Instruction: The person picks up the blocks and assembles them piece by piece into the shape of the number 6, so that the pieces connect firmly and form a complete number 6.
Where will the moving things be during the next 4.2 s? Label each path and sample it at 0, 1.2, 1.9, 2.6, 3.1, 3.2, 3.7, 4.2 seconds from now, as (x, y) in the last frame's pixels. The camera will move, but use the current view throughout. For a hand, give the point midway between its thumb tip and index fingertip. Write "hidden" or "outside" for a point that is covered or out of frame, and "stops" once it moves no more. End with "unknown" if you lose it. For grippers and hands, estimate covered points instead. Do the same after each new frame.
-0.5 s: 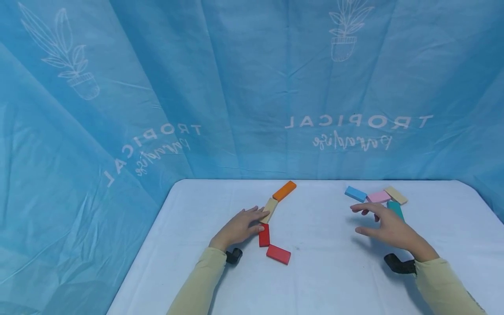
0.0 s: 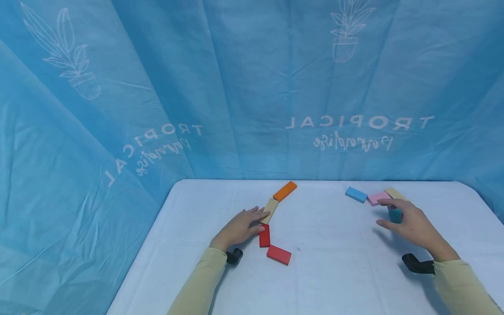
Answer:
teal block: (396, 214) (396, 212) (395, 213) (375, 218) (356, 230) (352, 232) (332, 245) (320, 253)
right hand: (370, 212) (387, 212) (387, 213) (365, 218) (347, 229) (343, 232) (324, 244) (311, 252)

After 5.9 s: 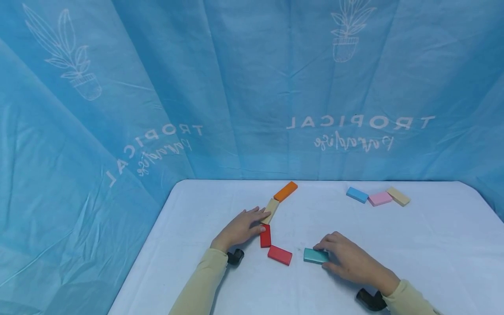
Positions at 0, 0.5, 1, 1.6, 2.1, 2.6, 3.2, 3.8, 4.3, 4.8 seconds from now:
teal block: (317, 256) (316, 257) (316, 256) (313, 255) (306, 254) stops
right hand: (312, 256) (311, 254) (307, 254) (305, 255) (299, 255) (297, 255) (296, 254) (308, 240) (332, 215) (348, 201)

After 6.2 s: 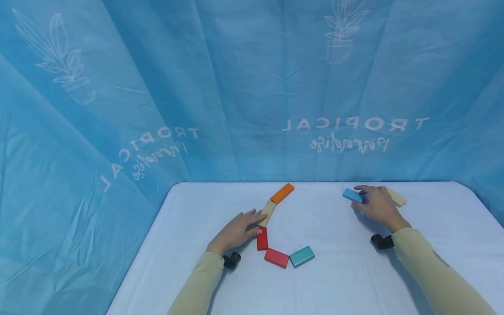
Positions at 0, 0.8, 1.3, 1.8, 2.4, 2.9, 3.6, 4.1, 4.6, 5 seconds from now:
light blue block: (354, 196) (352, 198) (351, 198) (351, 199) (349, 202) (344, 205) (333, 213) (327, 219) (320, 224) (315, 230)
right hand: (348, 196) (344, 197) (342, 198) (343, 198) (341, 200) (335, 202) (324, 213) (319, 219) (312, 225) (307, 230)

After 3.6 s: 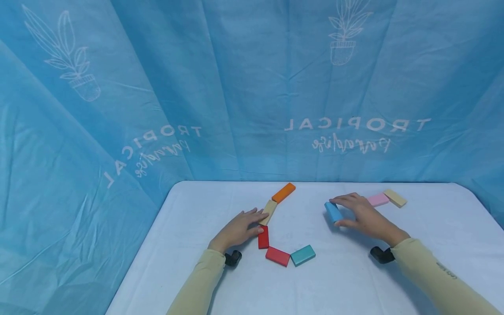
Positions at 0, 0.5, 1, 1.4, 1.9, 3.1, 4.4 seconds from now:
light blue block: (334, 213) (328, 219) (321, 224) (316, 229) (312, 233) stops
right hand: (325, 212) (320, 218) (313, 224) (308, 229) (303, 234) (305, 236) (318, 222)

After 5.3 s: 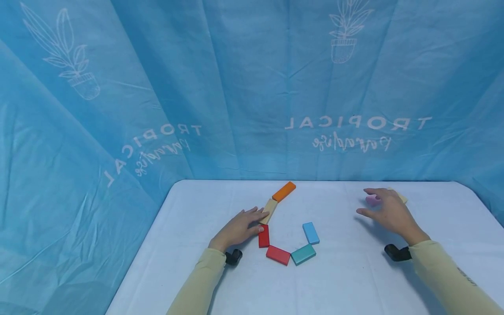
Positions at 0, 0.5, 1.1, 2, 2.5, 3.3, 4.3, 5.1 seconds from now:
pink block: (374, 199) (374, 199) (378, 198) (374, 200) (366, 199) (340, 203) (315, 207) (303, 210)
right hand: (354, 201) (367, 196) (371, 199) (370, 201) (361, 200) (335, 202) (309, 206) (297, 209)

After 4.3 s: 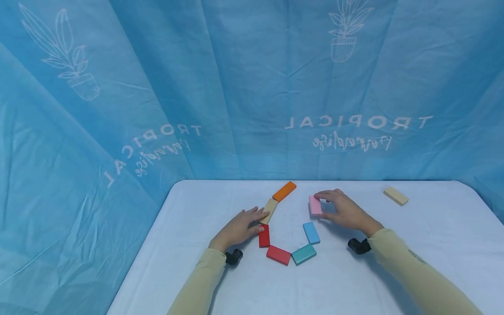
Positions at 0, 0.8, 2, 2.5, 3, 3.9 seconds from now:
pink block: (315, 207) (303, 210) (299, 214) stops
right hand: (310, 206) (297, 209) (291, 213) stops

